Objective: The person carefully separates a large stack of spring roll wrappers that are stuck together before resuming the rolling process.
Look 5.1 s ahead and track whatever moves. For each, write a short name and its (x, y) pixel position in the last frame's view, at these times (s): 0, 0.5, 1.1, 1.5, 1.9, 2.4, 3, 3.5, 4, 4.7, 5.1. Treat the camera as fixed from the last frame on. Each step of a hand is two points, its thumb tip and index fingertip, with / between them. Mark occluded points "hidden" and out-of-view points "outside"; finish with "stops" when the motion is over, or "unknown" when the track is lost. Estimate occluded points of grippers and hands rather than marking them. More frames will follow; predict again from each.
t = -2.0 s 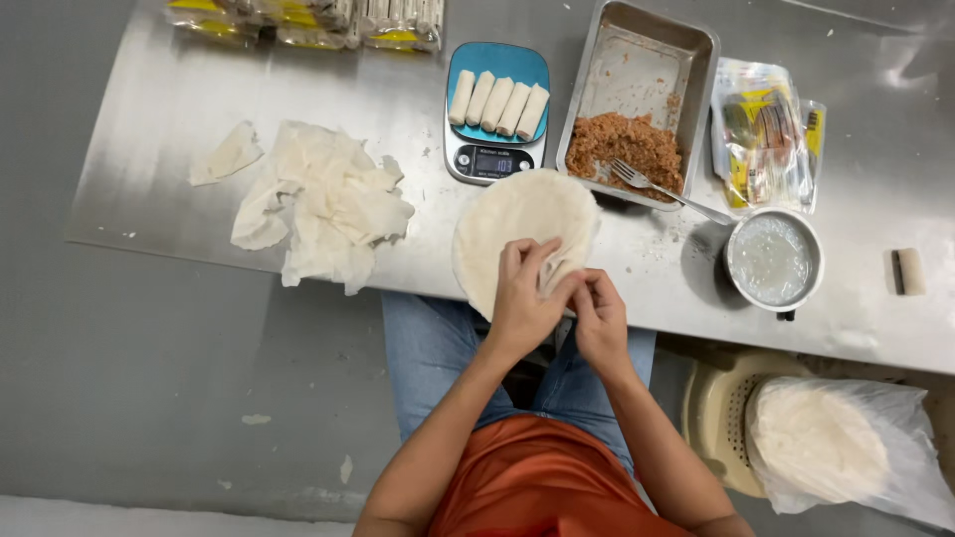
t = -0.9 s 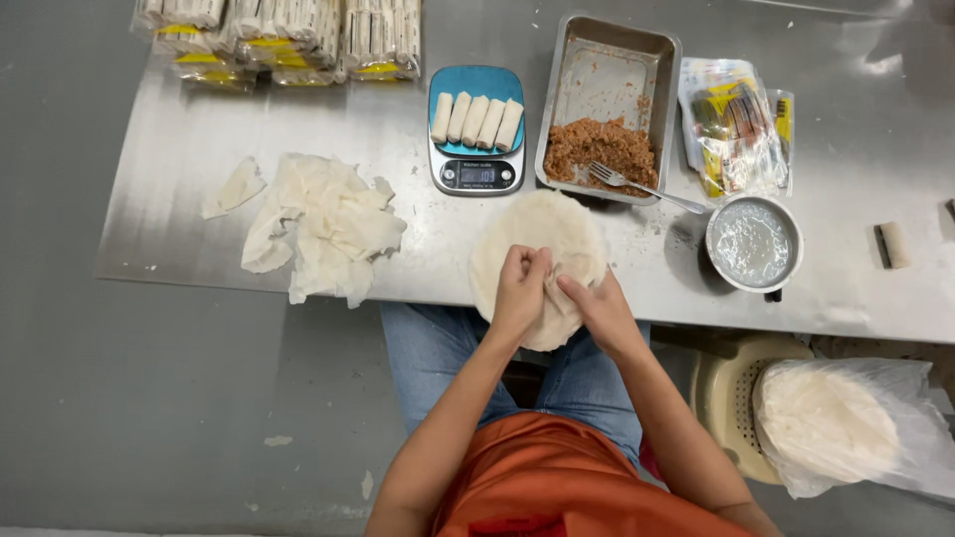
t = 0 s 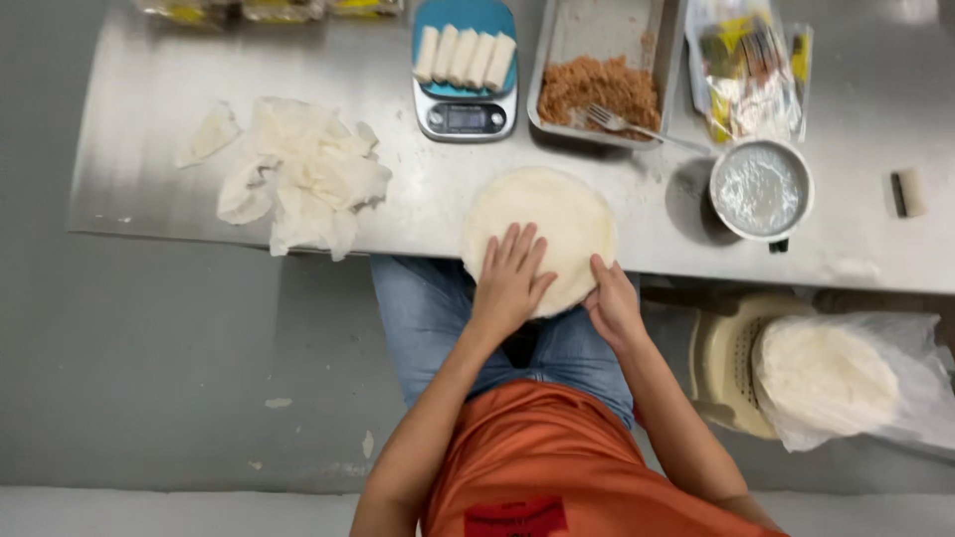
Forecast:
stack of round spring roll wrappers: (540, 242) (546, 257) (569, 282) (569, 205) (548, 233) (559, 213) (658, 153) (547, 164) (527, 230) (520, 237) (566, 246)
left hand: (560, 281)/(547, 246) (548, 273)/(549, 272) (498, 279)/(491, 261) (593, 251)/(588, 236) (590, 291)/(544, 246) (562, 276)/(545, 238) (618, 177)/(659, 150) (562, 229)/(593, 212) (564, 257)/(566, 253) (529, 259)/(533, 256) (430, 222)/(434, 228)
right hand: (600, 261)/(595, 250) (618, 285)/(606, 292) (632, 286)/(630, 276) (621, 258)/(633, 240) (592, 289)/(571, 276) (593, 279)/(580, 256) (643, 163)/(640, 144) (640, 210)/(607, 199) (545, 300)/(587, 241) (586, 264)/(577, 264) (595, 247)/(599, 233)

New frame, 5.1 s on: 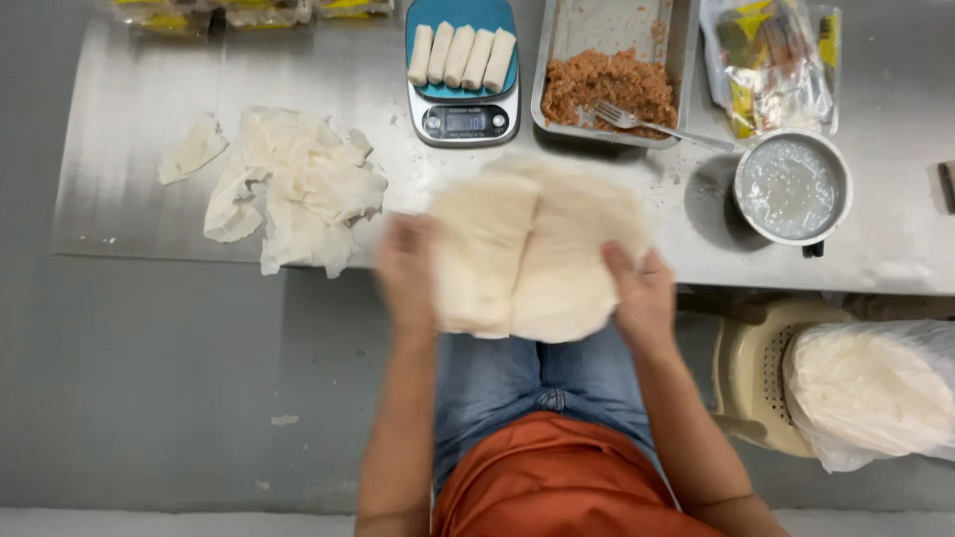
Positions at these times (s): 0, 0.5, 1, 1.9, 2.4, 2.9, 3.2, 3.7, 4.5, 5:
stack of round spring roll wrappers: (579, 251) (571, 224) (553, 230) (544, 237) (549, 243) outside (555, 206) (547, 232) (537, 228) (537, 228)
thick cream round wrapper layer: (480, 254) (287, 189) (274, 191) (274, 191) (274, 191) (274, 191) (274, 191) (274, 191) (229, 167) (246, 207)
thin translucent wrapper: hidden hidden hidden hidden hidden hidden (406, 212) (369, 177) hidden hidden
left hand: (427, 229)/(431, 236) (200, 184)/(207, 193) (570, 247)/(577, 246) (593, 245)/(580, 240) (590, 255)/(568, 209) outside (354, 180)/(357, 184) (334, 147)/(357, 155) (202, 190)/(202, 195) (174, 212)/(187, 223)
right hand: (611, 252)/(615, 235) (628, 254)/(631, 239) (624, 251)/(616, 254) (607, 259)/(601, 246) (571, 253)/(585, 225) outside (599, 211)/(601, 200) (593, 225)/(625, 182) (530, 217)/(528, 199) (389, 209)/(396, 132)

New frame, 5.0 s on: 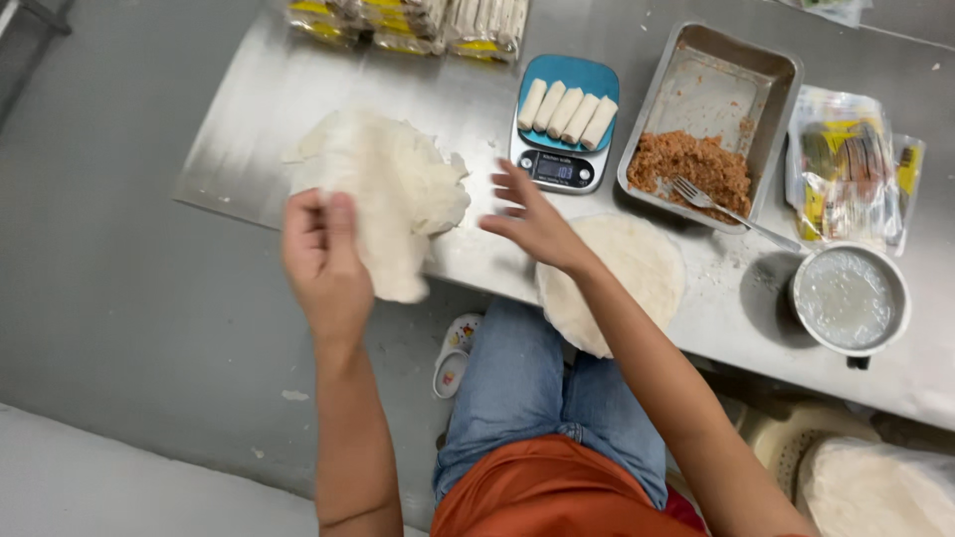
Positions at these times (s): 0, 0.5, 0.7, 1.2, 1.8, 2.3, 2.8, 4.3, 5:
stack of round spring roll wrappers: (612, 283) (598, 279) (600, 285) (622, 285) (620, 290) (630, 260) (631, 284) (600, 281) (609, 282)
left hand: (340, 207)/(343, 217) (618, 292)/(597, 264) (615, 283)/(610, 279) (662, 314)/(626, 306) (623, 281)/(619, 280) (641, 290)/(670, 279) (633, 291)/(650, 275) (505, 467)/(545, 453) (602, 309)/(598, 303)
right hand: (484, 236)/(504, 171) (642, 327)/(636, 312) (644, 344)/(642, 316) (673, 318)/(659, 305) (664, 315)/(662, 293) (673, 307)/(688, 288) (697, 295)/(694, 274) (657, 340)/(645, 323) (630, 322)/(627, 325)

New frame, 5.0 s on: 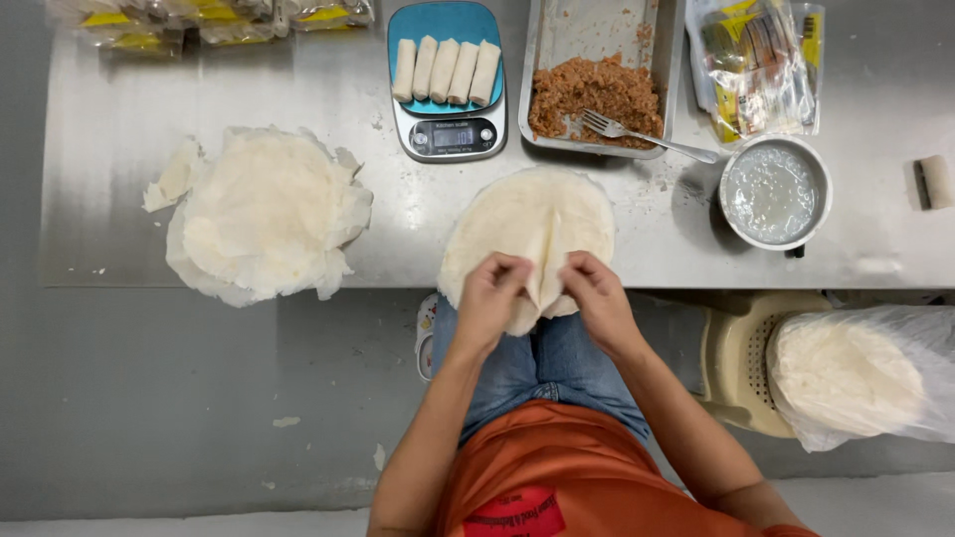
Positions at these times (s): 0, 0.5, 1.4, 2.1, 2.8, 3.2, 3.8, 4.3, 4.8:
left hand: (532, 275)/(527, 269) (510, 266)/(500, 250) (511, 272)/(515, 268) (543, 276)/(539, 261) (573, 290)/(569, 282) (568, 307)/(563, 295) (533, 275)/(536, 264) (561, 264)/(557, 263) (525, 255)/(529, 234)
right hand: (566, 277)/(564, 281) (569, 274)/(568, 254) (551, 290)/(544, 281) (586, 289)/(590, 265) (583, 281)/(593, 268) (587, 296)/(600, 270) (595, 271)/(589, 264) (588, 267)/(588, 262) (595, 259)/(578, 230)

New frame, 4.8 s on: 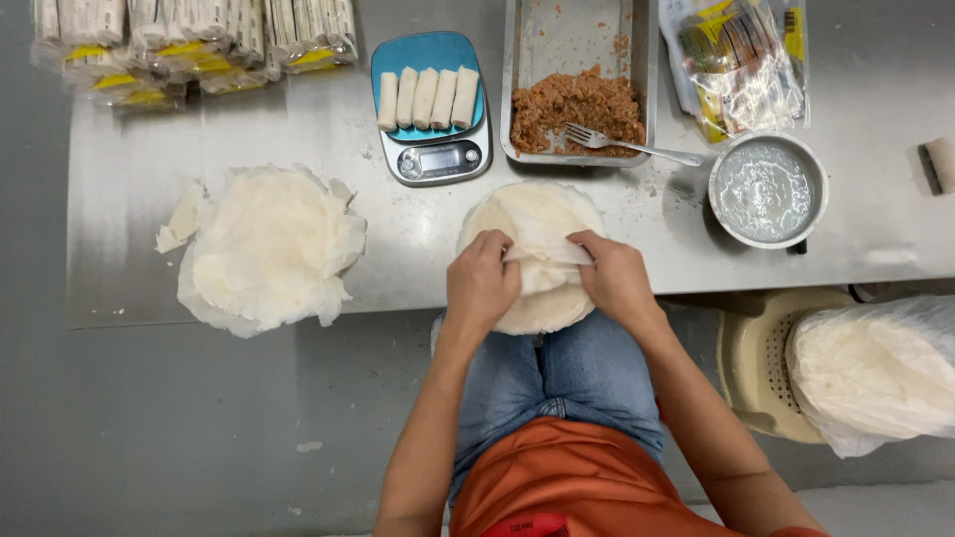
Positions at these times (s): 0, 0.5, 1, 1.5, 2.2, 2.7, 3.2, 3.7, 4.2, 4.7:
stack of round spring roll wrappers: (531, 257) (531, 259) (538, 258) (531, 260) (528, 262) (528, 262) (528, 257) (528, 267) (525, 264) (558, 257)
thin translucent wrapper: hidden hidden (542, 264) (538, 272) (535, 268) (510, 274) (271, 250) stops
left hand: (513, 273)/(517, 253) (518, 268)/(522, 253) (510, 267)/(506, 253) (511, 269)/(532, 254) (452, 227)/(465, 233) (486, 241)/(492, 235) (418, 266)/(393, 252) (562, 279)/(558, 274) (532, 253)/(516, 251) (528, 227)/(525, 244)
right hand: (586, 271)/(567, 244) (571, 262)/(557, 239) (586, 237)/(569, 222) (570, 251)/(557, 244) (606, 221)/(591, 243) (515, 284)/(510, 266) (582, 260)/(583, 249) (565, 290)/(571, 270) (577, 268)/(571, 266) (827, 276)/(828, 281)

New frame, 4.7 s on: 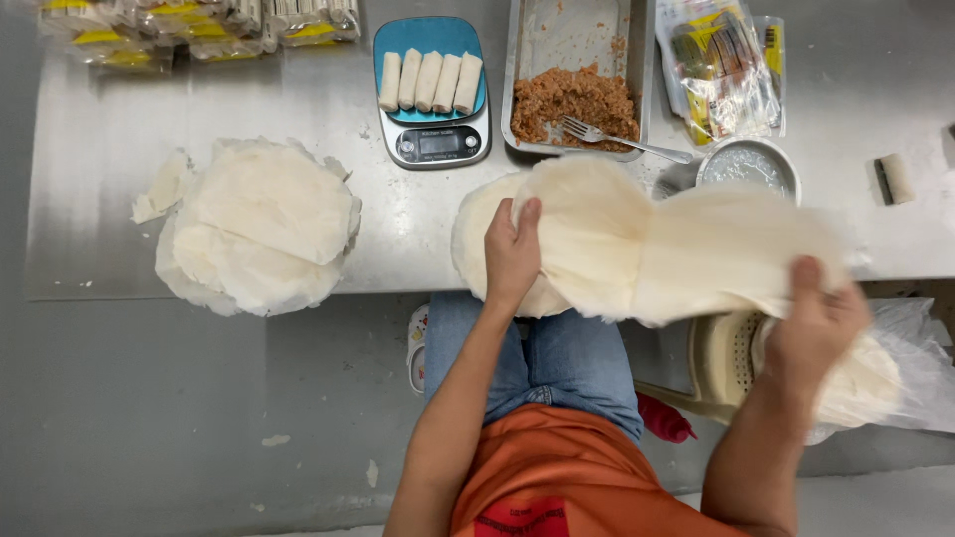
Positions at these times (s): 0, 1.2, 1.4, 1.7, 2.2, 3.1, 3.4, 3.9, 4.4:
stack of round spring roll wrappers: (560, 239) (525, 242) (529, 243) (533, 245) (523, 242) (530, 236) (530, 236) (524, 234) (521, 242)
thin translucent wrapper: hidden hidden hidden hidden (434, 272) (515, 260) (502, 258) (259, 215) (261, 225)
left hand: (533, 207)/(526, 226) (576, 264)/(567, 259) (538, 256)/(531, 251) (534, 255)/(521, 238) (417, 230)/(419, 217) (488, 227)/(483, 220) (482, 227)/(477, 222) (234, 189)/(187, 181) (556, 259)/(547, 256)
right hand: (809, 265)/(809, 270) (587, 260)/(587, 244) (594, 255)/(586, 232) (593, 268)/(575, 255) (554, 218)/(544, 230) (547, 237)/(530, 235) (545, 235)/(524, 241) (574, 231)/(575, 217) (559, 267)/(552, 252)

